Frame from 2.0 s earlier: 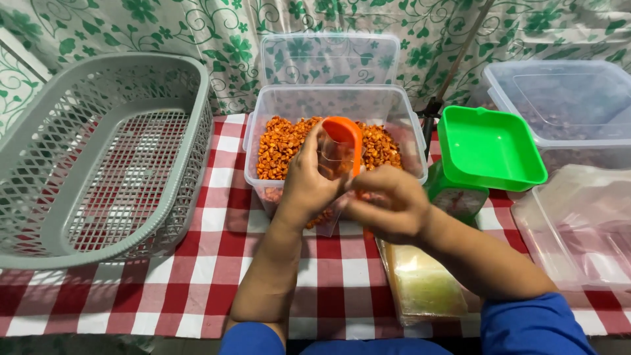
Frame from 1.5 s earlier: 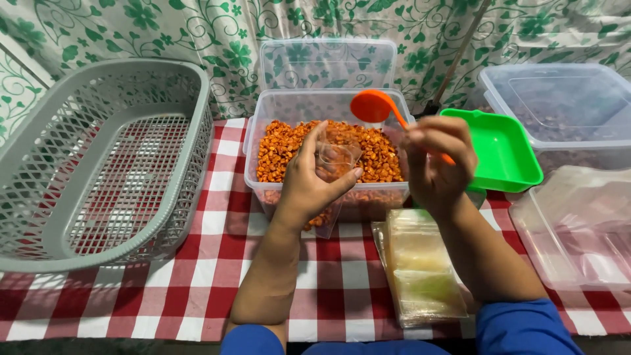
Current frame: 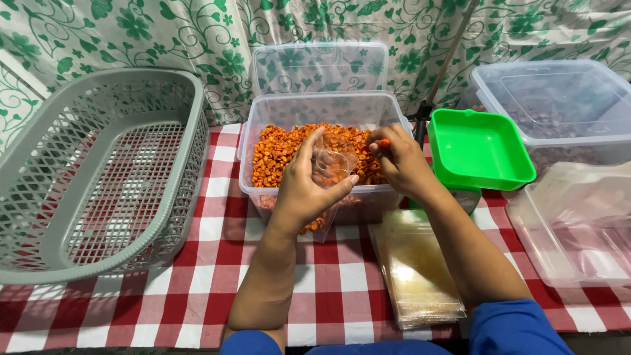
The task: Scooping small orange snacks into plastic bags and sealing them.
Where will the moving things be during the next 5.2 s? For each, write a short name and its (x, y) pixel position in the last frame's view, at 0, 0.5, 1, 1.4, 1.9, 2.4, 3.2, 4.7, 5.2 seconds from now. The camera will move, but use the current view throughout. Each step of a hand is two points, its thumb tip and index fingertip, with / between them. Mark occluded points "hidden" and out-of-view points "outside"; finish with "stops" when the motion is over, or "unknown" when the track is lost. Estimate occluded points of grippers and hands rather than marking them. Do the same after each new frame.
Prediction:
right hand: (371, 145)/(367, 142) (385, 133)/(383, 138) (392, 128)/(391, 131) (393, 129)/(394, 127) stops

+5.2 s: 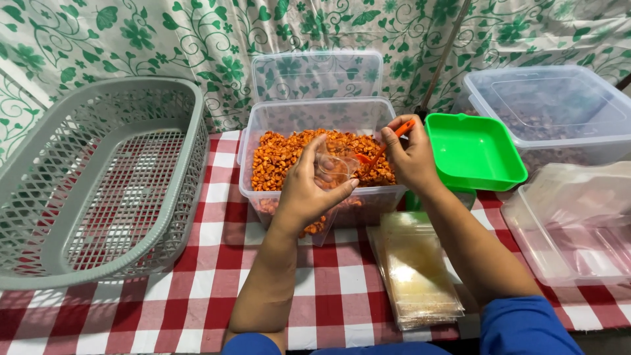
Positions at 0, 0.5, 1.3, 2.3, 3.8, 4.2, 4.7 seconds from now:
orange plastic ladle: (379, 153) (394, 121) (356, 142) (377, 113) (376, 157) (378, 158) (376, 151)
right hand: (386, 129)/(391, 127) (417, 84)/(426, 84) (359, 142)/(361, 139) (404, 132)/(401, 125) (376, 135)/(374, 139) (386, 129)/(383, 134) (390, 125)/(390, 128)

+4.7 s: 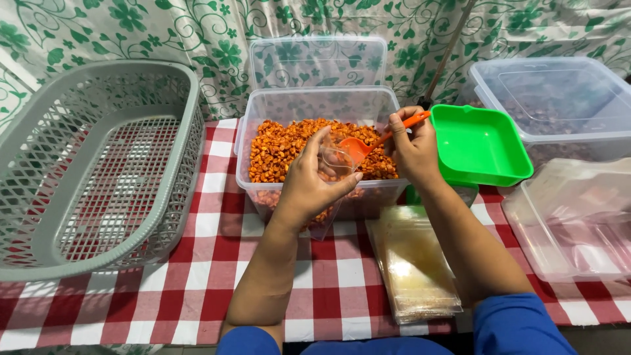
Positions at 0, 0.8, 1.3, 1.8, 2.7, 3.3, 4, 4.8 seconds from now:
orange plastic ladle: (379, 142) (398, 108) (353, 156) (365, 138) (377, 154) (388, 153) (389, 149) (392, 139)
right hand: (394, 115)/(394, 119) (436, 75)/(441, 80) (349, 195)/(335, 194) (366, 147)/(355, 139) (376, 143)/(377, 142) (397, 126)/(396, 128) (399, 124)/(402, 121) (417, 114)/(416, 116)

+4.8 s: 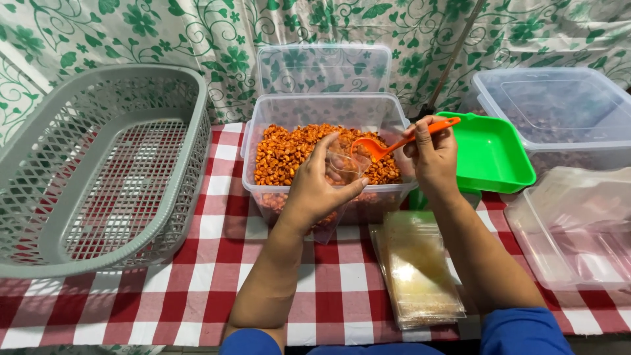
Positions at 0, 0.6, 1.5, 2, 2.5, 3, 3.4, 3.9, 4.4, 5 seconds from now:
orange plastic ladle: (396, 145) (406, 112) (361, 164) (366, 135) (372, 160) (381, 158) (383, 157) (382, 158) (383, 157) (391, 147)
right hand: (421, 121)/(420, 122) (446, 88)/(447, 90) (355, 210)/(350, 210) (371, 152)/(359, 148) (370, 154)/(371, 161) (383, 141)/(379, 151) (395, 131)/(390, 142) (397, 131)/(393, 139) (398, 131)/(395, 139) (413, 123)/(413, 129)

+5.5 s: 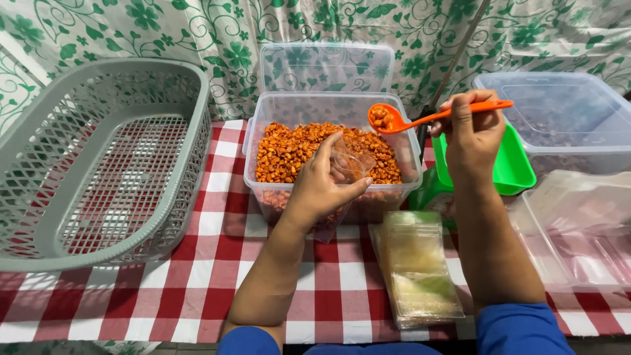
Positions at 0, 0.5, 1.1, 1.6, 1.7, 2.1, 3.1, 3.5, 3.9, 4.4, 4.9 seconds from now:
orange plastic ladle: (422, 120) (397, 130) (377, 157) (390, 145) (397, 131) (365, 142) (374, 152) (375, 154) (377, 151) (378, 151) (383, 153)
right hand: (463, 95)/(463, 102) (430, 108)/(434, 114) (378, 177)/(377, 172) (397, 185)/(390, 188) (400, 153)/(396, 150) (370, 149)/(357, 145) (370, 151)/(368, 148) (376, 140)/(376, 140) (381, 136)/(380, 136) (383, 134)/(384, 131) (388, 132)/(392, 124)

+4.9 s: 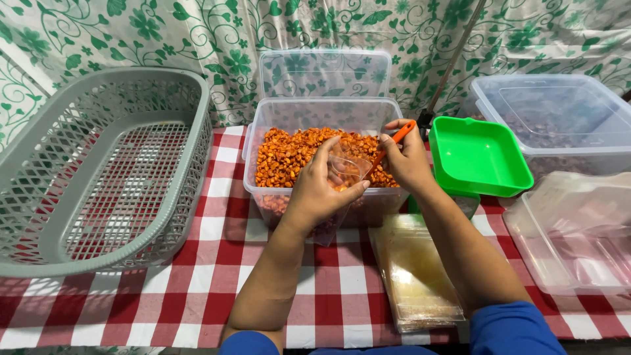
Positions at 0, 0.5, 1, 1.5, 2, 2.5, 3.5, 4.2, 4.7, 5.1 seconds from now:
right hand: (385, 137)/(388, 129) (385, 136)/(388, 128) (384, 137)/(387, 128) (383, 138)/(386, 130) (383, 138)/(386, 129) (383, 138)/(386, 129) (385, 135)/(390, 127) (395, 127)/(401, 121) stops

